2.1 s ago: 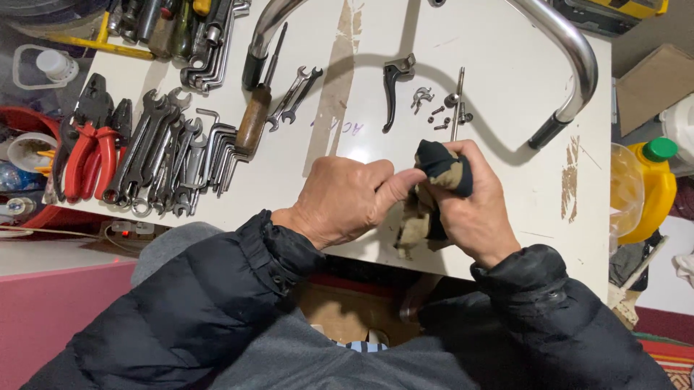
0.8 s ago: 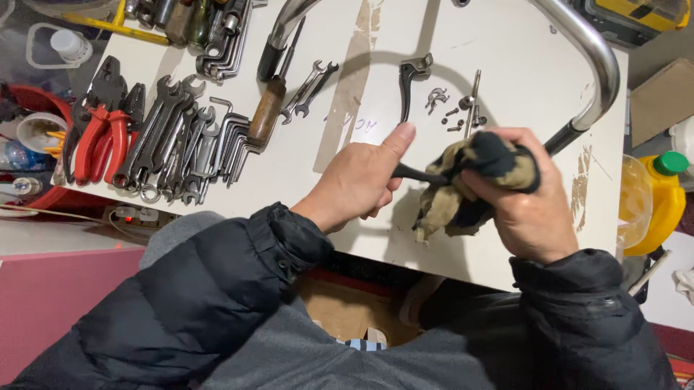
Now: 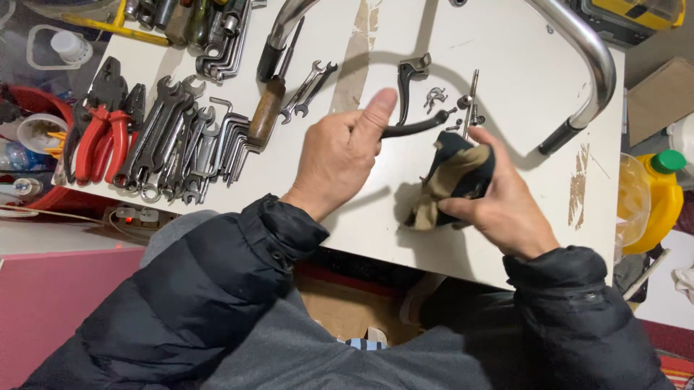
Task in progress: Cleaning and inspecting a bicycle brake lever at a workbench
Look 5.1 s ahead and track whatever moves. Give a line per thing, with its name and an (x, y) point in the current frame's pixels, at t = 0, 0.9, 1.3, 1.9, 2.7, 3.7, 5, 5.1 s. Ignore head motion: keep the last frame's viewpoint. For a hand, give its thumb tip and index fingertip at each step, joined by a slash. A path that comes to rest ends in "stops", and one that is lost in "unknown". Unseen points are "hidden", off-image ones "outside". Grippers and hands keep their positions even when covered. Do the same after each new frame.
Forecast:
black brake lever with metal clamp: (399, 131) (392, 148) (395, 162) (386, 133) (400, 170) (414, 191) (424, 187) (424, 183)
khaki and black cloth rag: (453, 180) (444, 189) (440, 192) (435, 192) (437, 196) (445, 213) (458, 202) (458, 202)
left hand: (391, 104)/(366, 162) (427, 153)/(374, 169) (417, 186)/(382, 177) (372, 154)/(365, 153) (404, 181)/(389, 178) (438, 198)/(403, 196) (434, 201)/(410, 196) (435, 199)/(410, 193)
right hand: (443, 205)/(470, 131) (452, 176)/(455, 156) (456, 178)/(458, 157) (479, 171)/(485, 150) (457, 160)/(454, 146) (455, 160)/(448, 173) (486, 142)/(478, 153) (488, 141)/(485, 148)

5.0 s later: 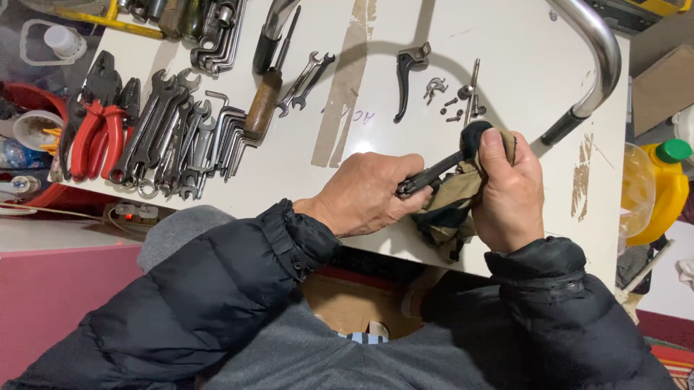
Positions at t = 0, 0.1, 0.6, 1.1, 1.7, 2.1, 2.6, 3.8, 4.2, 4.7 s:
black brake lever with metal clamp: (423, 178) (423, 174) (413, 165) (407, 166) (421, 152) (422, 154) (421, 153) (411, 161) (426, 154) (418, 159)
khaki and black cloth rag: (458, 193) (457, 193) (428, 191) (413, 197) (401, 192) (401, 193) (405, 197) (423, 201) (408, 201) (410, 203)
left hand: (433, 192)/(409, 187) (434, 190)/(408, 184) (420, 172)/(397, 174) (400, 182)/(396, 178) (394, 177)/(392, 176) (396, 180)/(394, 178) (393, 184)/(395, 178) (407, 181)/(395, 182) (402, 183)/(400, 178) (404, 184)/(394, 181)
right hand: (485, 131)/(477, 143) (488, 130)/(485, 138) (435, 158)/(437, 140) (418, 176)/(414, 162) (403, 185)/(398, 174) (405, 184)/(400, 171) (409, 180)/(404, 166) (433, 165)/(430, 153) (413, 180)/(407, 167) (422, 173)/(417, 157)

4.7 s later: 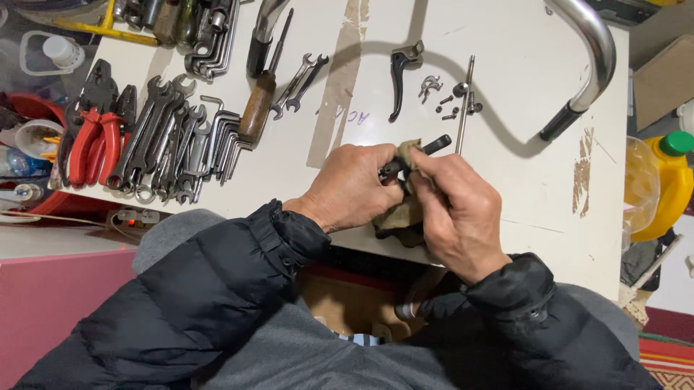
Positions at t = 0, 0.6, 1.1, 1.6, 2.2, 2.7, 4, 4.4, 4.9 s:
black brake lever with metal clamp: (412, 157) (419, 145) (400, 148) (400, 145) (390, 148) (399, 143) (413, 151) (423, 154) (442, 149)
khaki and black cloth rag: (403, 202) (430, 195) (413, 198) (415, 192) (408, 197) (413, 197) (444, 195) (447, 191) (397, 197)
left hand: (399, 183)/(389, 180) (423, 133)/(410, 175) (385, 108)/(417, 151) (376, 99)/(412, 155) (371, 102)/(407, 151) (365, 98)/(404, 148) (391, 107)/(405, 142) (421, 126)/(414, 165) (399, 123)/(398, 178)
right hand: (415, 172)/(409, 155) (449, 153)/(453, 127) (430, 150)/(425, 129) (439, 156)/(427, 140) (431, 161)/(407, 154) (438, 162)/(419, 152) (466, 149)/(477, 124) (467, 142)/(478, 117) (412, 175)/(400, 149)

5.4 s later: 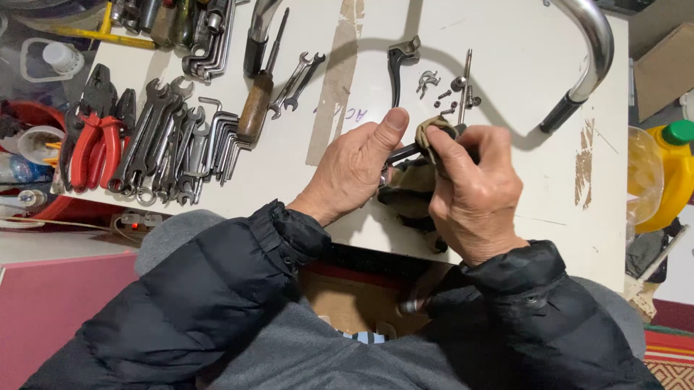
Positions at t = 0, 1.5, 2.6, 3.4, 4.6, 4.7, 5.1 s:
black brake lever with metal clamp: (406, 153) (433, 144) (428, 157) (437, 152) (420, 145) (400, 165) (421, 147)
khaki and black cloth rag: (416, 186) (415, 208) (397, 203) (397, 197) (403, 185) (411, 192) (403, 186)
left hand: (398, 109)/(400, 159) (407, 129)/(399, 149) (404, 122)/(385, 168) (399, 116)/(405, 158) (370, 94)/(426, 155) (372, 99)/(423, 155) (376, 97)/(428, 155)
right hand: (442, 151)/(429, 134) (402, 172)/(391, 154) (417, 179)/(397, 162) (403, 178)/(396, 164) (418, 168)/(403, 163) (436, 160)/(421, 152) (413, 173)/(398, 165)

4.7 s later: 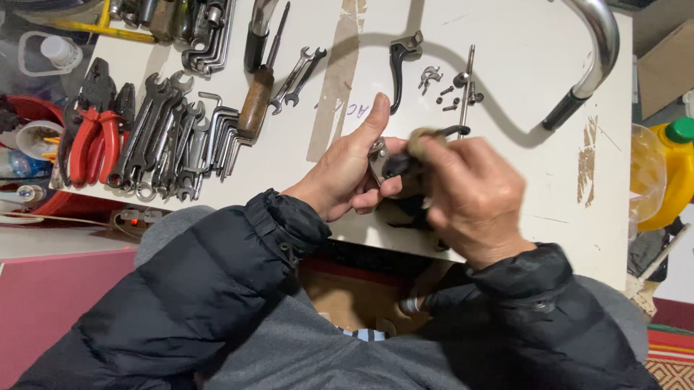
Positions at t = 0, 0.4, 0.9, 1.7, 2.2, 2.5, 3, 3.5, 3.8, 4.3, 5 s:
black brake lever with metal clamp: (401, 161) (422, 143) (412, 155) (409, 149) (405, 153) (403, 150) (393, 153) (405, 143) (404, 140) (412, 132) (416, 127)
khaki and black cloth rag: (412, 188) (404, 182) (435, 185) (437, 184) (436, 185) (420, 185) (406, 177) (391, 172) stops
left hand: (373, 93)/(425, 151) (378, 92)/(429, 151) (381, 94)/(431, 145) (377, 99)/(425, 138) (386, 109)/(429, 143) (377, 106)/(424, 140) (379, 101)/(416, 141) (373, 102)/(414, 128) (370, 101)/(410, 122) (377, 107)/(413, 119) (381, 111)/(412, 117)
right hand: (438, 156)/(422, 148) (415, 169)/(399, 162) (471, 136)/(469, 122) (477, 137)/(473, 120) (469, 139)/(466, 119) (450, 140)/(449, 122) (419, 163)/(406, 150) (401, 176)/(387, 166) (399, 175)/(386, 164) (397, 162)/(384, 153) (407, 160)/(393, 147)

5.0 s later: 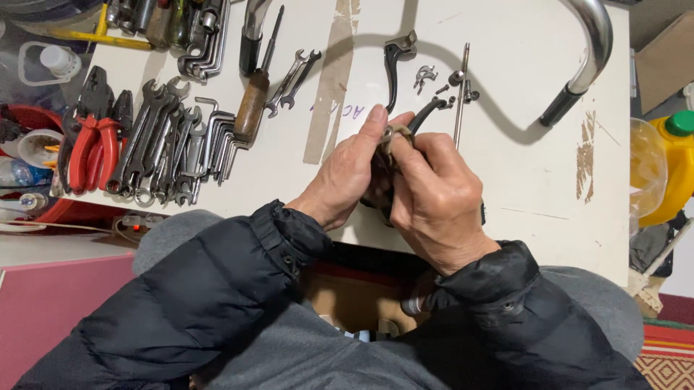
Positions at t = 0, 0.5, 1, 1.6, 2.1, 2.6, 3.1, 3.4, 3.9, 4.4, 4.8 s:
black brake lever with metal clamp: (412, 126) (419, 124) (409, 136) (424, 130) (428, 131) (413, 138) (418, 136) (419, 135) (418, 142) (415, 139) (407, 143)
khaki and black cloth rag: (386, 167) (395, 173) (383, 181) (394, 174) (398, 175) (388, 173) (385, 175) (398, 171) (392, 174) (403, 188) (396, 193)
left hand: (376, 110)/(408, 115) (380, 112)/(415, 120) (382, 110)/(413, 120) (386, 112)/(425, 142) (389, 116)/(421, 133) (385, 109)/(420, 120) (383, 112)/(418, 122) (383, 114)/(421, 123) (388, 113)/(423, 124) (375, 111)/(418, 126) (373, 107)/(417, 122)
right hand: (402, 158)/(388, 146) (395, 151)/(395, 138) (390, 165)/(386, 154) (401, 150)/(395, 142) (405, 151)/(399, 144) (398, 165)/(388, 159) (396, 163)/(386, 157) (408, 155)/(403, 146) (406, 170)/(398, 160) (413, 160)/(406, 152) (405, 164)/(399, 158)

